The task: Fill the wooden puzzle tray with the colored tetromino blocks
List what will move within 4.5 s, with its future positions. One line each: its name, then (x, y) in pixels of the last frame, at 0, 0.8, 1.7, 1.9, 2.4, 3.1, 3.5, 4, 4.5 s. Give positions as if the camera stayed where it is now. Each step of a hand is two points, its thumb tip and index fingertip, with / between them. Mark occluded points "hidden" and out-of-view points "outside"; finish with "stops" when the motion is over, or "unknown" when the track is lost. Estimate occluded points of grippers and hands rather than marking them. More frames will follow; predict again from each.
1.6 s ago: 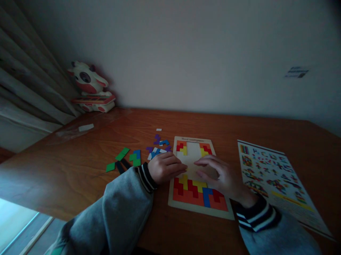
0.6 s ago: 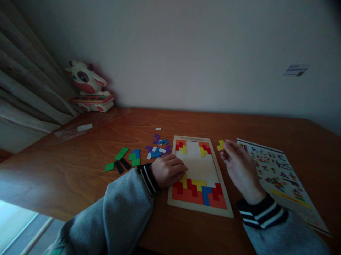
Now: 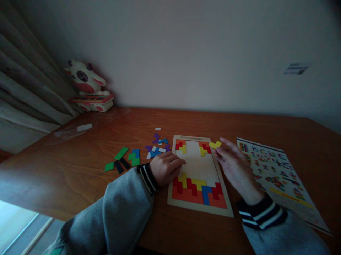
yellow T-shaped block: (215, 145) (215, 149) (209, 151) (208, 152) (212, 148) (206, 160) (207, 161) (209, 172) (213, 182)
right hand: (218, 148)/(221, 139) (218, 148)/(222, 147) (212, 152)/(210, 148) (210, 154)/(207, 150) (212, 152)/(209, 148) (208, 157)/(206, 157) (210, 160)/(206, 155) (209, 174)/(208, 168) (209, 174)/(212, 174)

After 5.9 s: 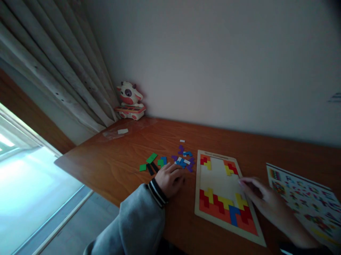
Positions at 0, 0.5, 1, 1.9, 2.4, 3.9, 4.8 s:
black bar block: hidden (169, 171) (173, 176) (177, 187) (176, 187) hidden (233, 181)
black bar block: (157, 178) (157, 178) (157, 178) (171, 192) (168, 187) (177, 186) (203, 170)
black bar block: (150, 169) (150, 169) (152, 169) (161, 177) hidden (160, 174) (160, 174)
black bar block: (155, 167) (155, 167) (155, 167) (162, 169) (163, 168) (166, 169) (166, 169)
left hand: (182, 175)/(186, 174) (145, 170)/(149, 166) (151, 177)/(157, 171) (158, 175)/(160, 169) (160, 177)/(163, 170) (165, 190)/(172, 188) (205, 178)/(206, 177)
right hand: (240, 185)/(237, 183) (165, 185)/(163, 175) (163, 189)/(163, 177) (167, 204)/(163, 193) (168, 203)/(164, 192) (197, 193)/(191, 188) (244, 189)/(237, 181)

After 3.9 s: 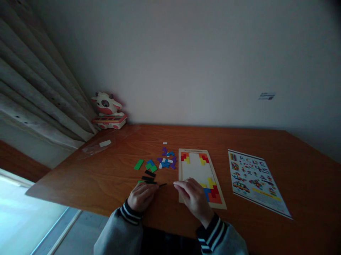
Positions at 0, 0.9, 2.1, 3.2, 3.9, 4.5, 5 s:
black bar block: (163, 185) (183, 167) stops
black bar block: (151, 183) (151, 183) (151, 183) (153, 190) (157, 196) (206, 166) (207, 167)
black bar block: (148, 178) (148, 178) (148, 178) (154, 183) (155, 184) (173, 173) (187, 165)
left hand: (153, 191)/(159, 188) (186, 173)/(186, 172) (180, 174)/(184, 169) (147, 190)/(156, 180) (152, 187)/(156, 182) (175, 175)/(180, 172) (188, 170)/(191, 167)
right hand: (178, 187)/(174, 184) (213, 174)/(209, 169) (209, 175)/(210, 166) (160, 197)/(156, 193) (168, 203)/(162, 198) (214, 173)/(209, 169) (212, 177)/(207, 171)

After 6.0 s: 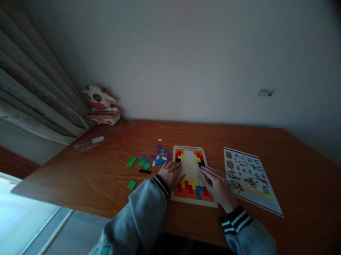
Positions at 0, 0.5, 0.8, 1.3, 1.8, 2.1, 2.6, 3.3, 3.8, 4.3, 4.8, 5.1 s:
wooden puzzle tray: (191, 172) (191, 172) (191, 172) (191, 172) (191, 172) (191, 172) (190, 173) (185, 180) (185, 180) (188, 181) stops
black bar block: (200, 165) (200, 166) (200, 165) (200, 165) (200, 165) (201, 165) (199, 176) stops
black bar block: (178, 161) (178, 160) (178, 160) (177, 159) (179, 162) (179, 163) (176, 172) stops
left hand: (184, 175)/(183, 167) (184, 175)/(183, 166) (184, 175)/(183, 166) (183, 175)/(183, 166) (182, 173)/(182, 164) (180, 176)/(180, 167) (171, 199)/(173, 184) (167, 213)/(167, 190) (167, 215)/(168, 192) (166, 209)/(168, 190) (167, 160)/(168, 151) (164, 160)/(164, 152)
right hand: (203, 175)/(198, 169) (200, 174)/(197, 165) (191, 168)/(190, 160) (190, 160)/(189, 155) (206, 163)/(202, 160) (204, 170)/(201, 164) (203, 198)/(206, 180) (199, 212)/(203, 187) (198, 209)/(202, 188) (203, 204)/(206, 188) (207, 200)/(206, 187) (207, 200)/(206, 188)

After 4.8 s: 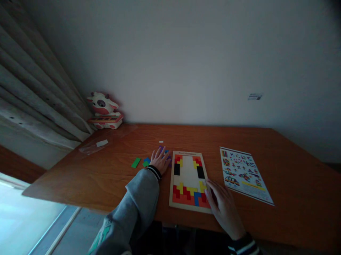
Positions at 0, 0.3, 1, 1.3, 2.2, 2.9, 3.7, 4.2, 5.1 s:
purple block: hidden hidden hidden hidden (158, 171) (158, 171) (160, 173) (159, 175) (183, 195)
left hand: (169, 160)/(170, 152) (166, 160)/(166, 153) (172, 148)/(167, 141) (168, 162)/(165, 152) (151, 183)/(142, 167) (149, 181)/(152, 171) (159, 176)/(164, 172) (158, 176)/(163, 173) (180, 196)/(182, 193)
right hand: (207, 194)/(206, 183) (206, 194)/(205, 184) (207, 192)/(206, 184) (207, 193)/(206, 185) (205, 196)/(205, 184) (205, 197)/(206, 185) (207, 195)/(207, 185) (207, 195)/(207, 185) (187, 205)/(185, 199)

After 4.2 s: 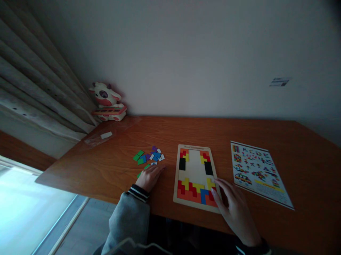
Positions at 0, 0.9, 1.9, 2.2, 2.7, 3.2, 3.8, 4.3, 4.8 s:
purple block: (163, 169) (188, 192) (213, 180) (212, 181) (212, 179) (214, 178) (215, 178) (213, 179) (212, 180)
blue L-shaped block: (153, 169) (153, 169) (153, 169) (154, 170) (180, 179) (204, 179) (204, 185) stops
left hand: (161, 171)/(166, 167) (185, 193)/(187, 190) (165, 175)/(166, 170) (157, 172)/(153, 164) (181, 180)/(181, 177) (201, 179)/(202, 174) (199, 192)/(208, 190) (165, 185)/(167, 176) (165, 184)/(168, 177)
right hand: (214, 193)/(215, 182) (192, 203)/(190, 196) (216, 186)/(214, 182) (215, 187)/(213, 182) (216, 186)/(214, 181) (218, 185)/(215, 180) (218, 184)/(216, 180) (218, 185)/(214, 180) (216, 186)/(213, 180)

